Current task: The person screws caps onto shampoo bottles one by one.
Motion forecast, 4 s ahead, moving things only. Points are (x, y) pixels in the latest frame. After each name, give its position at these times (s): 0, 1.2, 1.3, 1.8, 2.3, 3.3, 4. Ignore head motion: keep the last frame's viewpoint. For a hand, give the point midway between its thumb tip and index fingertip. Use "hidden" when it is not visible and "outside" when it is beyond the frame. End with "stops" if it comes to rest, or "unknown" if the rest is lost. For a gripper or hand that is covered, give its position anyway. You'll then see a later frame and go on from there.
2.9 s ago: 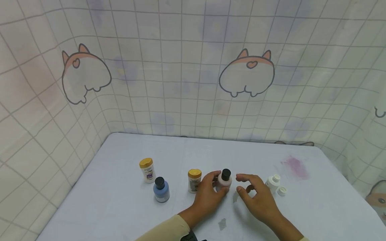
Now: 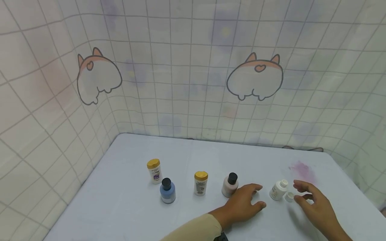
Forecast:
left hand: (261, 192) (271, 186) (271, 186) (271, 186) (273, 185) (278, 189) (272, 193)
right hand: (290, 186) (285, 192) (284, 192) stops

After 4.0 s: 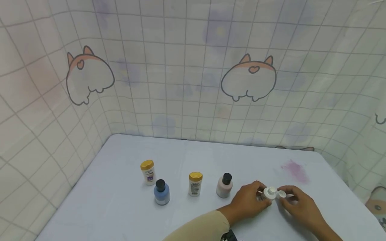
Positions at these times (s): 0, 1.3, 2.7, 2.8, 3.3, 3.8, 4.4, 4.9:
small white bottle: (268, 194) (261, 196) (259, 199) stops
white bottle cap: (282, 194) (274, 193) (269, 194) (269, 193) (267, 194) (265, 194) stops
left hand: (266, 192) (259, 195) (258, 197) stops
right hand: (274, 191) (270, 192) (265, 191) (264, 190) (261, 190) stops

